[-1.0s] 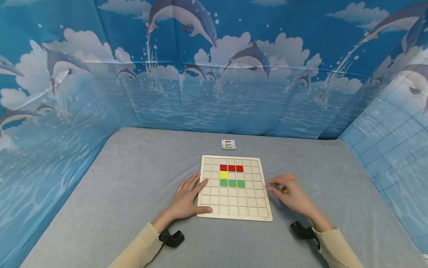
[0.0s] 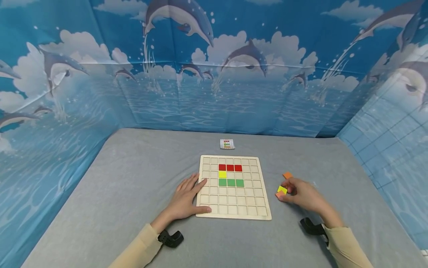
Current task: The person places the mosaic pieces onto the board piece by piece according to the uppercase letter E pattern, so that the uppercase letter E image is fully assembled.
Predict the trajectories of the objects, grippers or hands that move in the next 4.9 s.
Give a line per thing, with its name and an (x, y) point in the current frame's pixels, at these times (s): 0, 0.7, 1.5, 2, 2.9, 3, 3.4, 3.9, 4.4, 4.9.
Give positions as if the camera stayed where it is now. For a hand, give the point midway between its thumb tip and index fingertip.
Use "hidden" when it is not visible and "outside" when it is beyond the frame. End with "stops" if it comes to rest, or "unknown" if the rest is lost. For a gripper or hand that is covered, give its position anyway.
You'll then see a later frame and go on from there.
yellow square tile: (282, 190) (280, 189) (275, 188) (275, 188) (241, 191) (235, 192) (226, 194) stops
right hand: (286, 192) (282, 191) (279, 189) (279, 188) (248, 192) (242, 193) (233, 194) (231, 192) (231, 195) (238, 204)

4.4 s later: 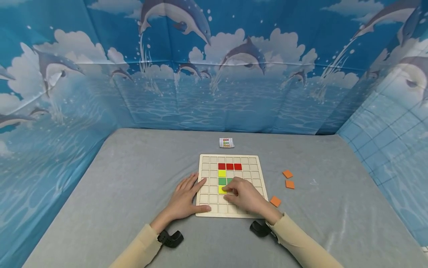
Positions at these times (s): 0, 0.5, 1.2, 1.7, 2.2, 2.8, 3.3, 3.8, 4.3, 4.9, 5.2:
orange square tile: (276, 202) (276, 202) (276, 202) (275, 201) (276, 196) (275, 188) (256, 186) (228, 197) (223, 198) stops
right hand: (230, 193) (236, 203) (275, 198) (281, 203) (281, 198) (280, 189) (261, 189) (236, 199) (230, 198) stops

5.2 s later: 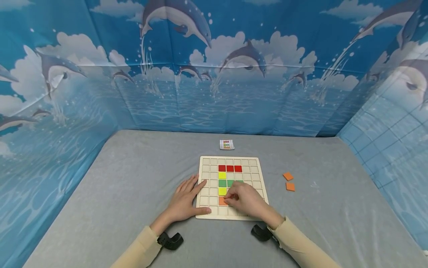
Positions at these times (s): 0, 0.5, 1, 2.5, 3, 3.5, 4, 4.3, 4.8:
orange square tile: (288, 176) (288, 176) (288, 176) (287, 176) (277, 175) (247, 193) (232, 200) stops
right hand: (231, 201) (231, 201) (238, 196) (295, 178) (279, 178) (253, 195) (239, 201) stops

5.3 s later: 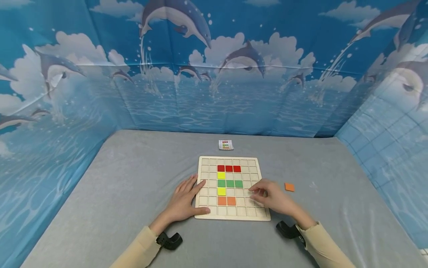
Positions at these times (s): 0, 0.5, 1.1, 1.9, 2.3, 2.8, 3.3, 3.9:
orange square tile: (290, 187) (290, 187) (289, 188) (284, 185) (269, 185) (248, 197) (241, 201) (241, 201)
right hand: (256, 195) (285, 188) (292, 190) (287, 187) (273, 186) (255, 198) (249, 201) (248, 200)

